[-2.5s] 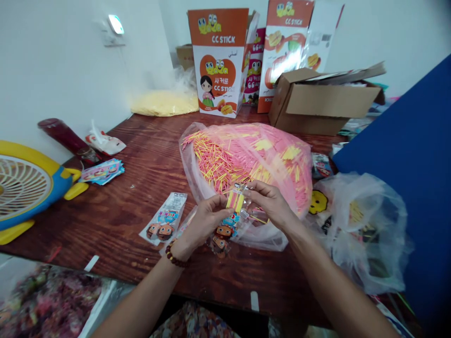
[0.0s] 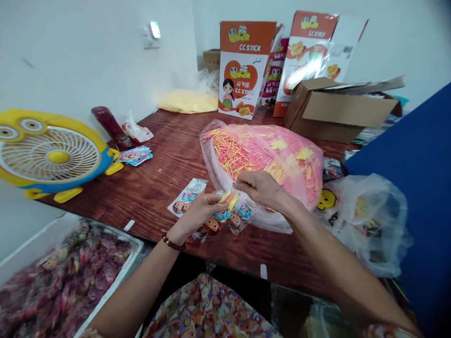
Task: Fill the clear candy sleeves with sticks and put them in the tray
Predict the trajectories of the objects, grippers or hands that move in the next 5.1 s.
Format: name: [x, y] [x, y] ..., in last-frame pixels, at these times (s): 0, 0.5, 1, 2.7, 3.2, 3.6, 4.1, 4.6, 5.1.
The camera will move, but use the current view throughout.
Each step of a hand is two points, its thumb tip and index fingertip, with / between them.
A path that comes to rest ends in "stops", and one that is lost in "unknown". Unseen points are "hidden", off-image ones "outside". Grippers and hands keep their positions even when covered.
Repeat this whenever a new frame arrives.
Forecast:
clear cartoon candy sleeve: [222, 212] [209, 212] [213, 210] [135, 220] [31, 262] hidden hidden hidden hidden
stack of filled candy sleeves: [201, 233] [201, 233] [210, 217] outside outside hidden hidden hidden hidden
left hand: [232, 207]/[229, 211] [208, 209]/[207, 203] [217, 215]/[213, 206] [91, 232]/[120, 208] [11, 267]/[19, 260] outside [31, 252]/[27, 254] [65, 243]/[60, 241] [68, 244]/[64, 245]
right hand: [233, 189]/[243, 196] [219, 191]/[223, 196] [234, 214]/[234, 216] [155, 221]/[141, 207] [91, 235]/[75, 233] [133, 231]/[126, 229] [130, 231]/[124, 229] stops

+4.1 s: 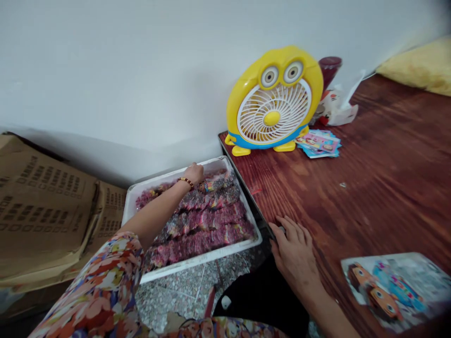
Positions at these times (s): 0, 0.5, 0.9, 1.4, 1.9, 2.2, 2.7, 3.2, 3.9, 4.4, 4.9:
left hand: [204, 176]/[201, 173] [216, 180]/[213, 176] [216, 182]/[213, 179] [216, 174]/[210, 172] unknown
right hand: [276, 237]/[269, 225] [276, 237]/[269, 225] [274, 236]/[269, 224] [216, 194]/[213, 194] [208, 186]/[203, 187] [209, 185]/[205, 186] [207, 188]/[206, 192] [206, 190]/[204, 191] [235, 254]/[225, 246] [275, 293]/[259, 277] outside

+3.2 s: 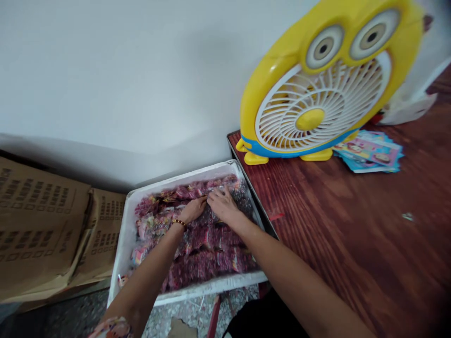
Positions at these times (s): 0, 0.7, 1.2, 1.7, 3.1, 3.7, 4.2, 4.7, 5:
right hand: [212, 202]/[209, 203] [248, 308]/[234, 291] outside unknown

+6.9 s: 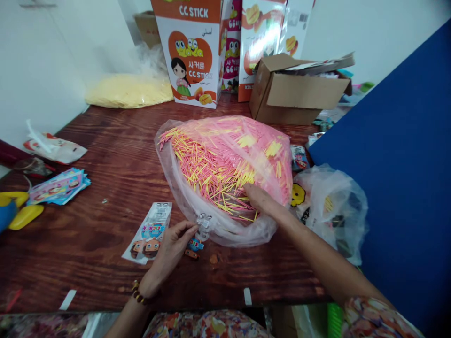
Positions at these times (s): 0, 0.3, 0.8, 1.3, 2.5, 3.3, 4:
clear cartoon candy sleeve: [197, 239] [198, 239] [204, 228] [207, 224] [199, 211] [197, 223] [197, 224]
bunch of pink and yellow sticks: hidden hidden [235, 188] [216, 195] [204, 200] [201, 212] [202, 214]
left hand: [197, 228]/[198, 233] [197, 228]/[198, 235] [203, 219]/[205, 223] [208, 213]/[211, 218] [200, 202]/[203, 199] [202, 220]/[201, 222] [195, 222]/[191, 208]
right hand: [246, 194]/[243, 196] [238, 185]/[239, 187] [236, 182]/[235, 181] [225, 188]/[222, 189] [214, 195]/[219, 197] [206, 205]/[209, 210] [251, 187]/[248, 189]

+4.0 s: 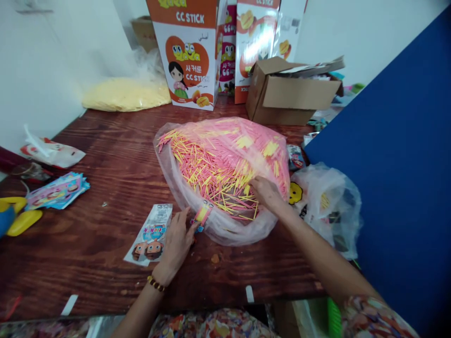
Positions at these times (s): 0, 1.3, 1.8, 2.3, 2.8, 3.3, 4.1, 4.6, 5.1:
clear cartoon candy sleeve: [198, 223] [179, 256] stops
clear cartoon candy sleeve: hidden [156, 233] [150, 230] [156, 234] [146, 230] [142, 229] [192, 239] [201, 232] [203, 226]
bunch of pink and yellow sticks: [202, 214] [195, 222] [195, 222] [195, 222] [195, 222] [195, 222] hidden hidden hidden
bunch of pink and yellow sticks: hidden hidden hidden hidden hidden hidden [212, 201] [219, 192] [211, 206]
left hand: [196, 222]/[191, 208] [156, 212]/[151, 207] [145, 209]/[143, 208] [159, 208]/[155, 209] [148, 204]/[150, 203] [145, 205]/[144, 202] [204, 215]/[200, 224] [206, 214]/[204, 226] [206, 210]/[206, 219]
right hand: [249, 187]/[246, 188] [238, 183]/[245, 188] [237, 188]/[236, 190] [234, 191]/[235, 196] [233, 198]/[228, 199] [234, 189]/[233, 192] [210, 206]/[214, 210] [225, 185]/[221, 184] [211, 200]/[206, 190]

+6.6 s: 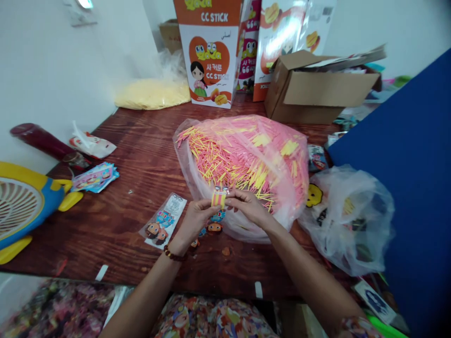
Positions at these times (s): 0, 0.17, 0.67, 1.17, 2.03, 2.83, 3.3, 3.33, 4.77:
clear cartoon candy sleeve: [217, 211] [216, 213] [217, 214] [216, 218] [218, 221] [214, 225] [202, 230] [203, 229] [194, 234]
bunch of pink and yellow sticks: [218, 200] [217, 201] [219, 203] [218, 207] [220, 211] [218, 216] [206, 219] [208, 218] [201, 221]
left hand: [224, 207]/[224, 207] [223, 209]/[223, 211] [224, 210]/[224, 210] [222, 217]/[223, 215] [224, 219]/[226, 216] [220, 225]/[221, 225] [196, 228]/[196, 216] [196, 229]/[196, 216] [170, 202]/[168, 201]
right hand: [228, 199]/[228, 201] [254, 188]/[250, 190] [265, 198]/[263, 200] [250, 196]/[246, 187] [242, 182]/[245, 178] [224, 205]/[224, 209] [214, 206]/[214, 211] [213, 205]/[214, 209] [254, 176]/[256, 180]

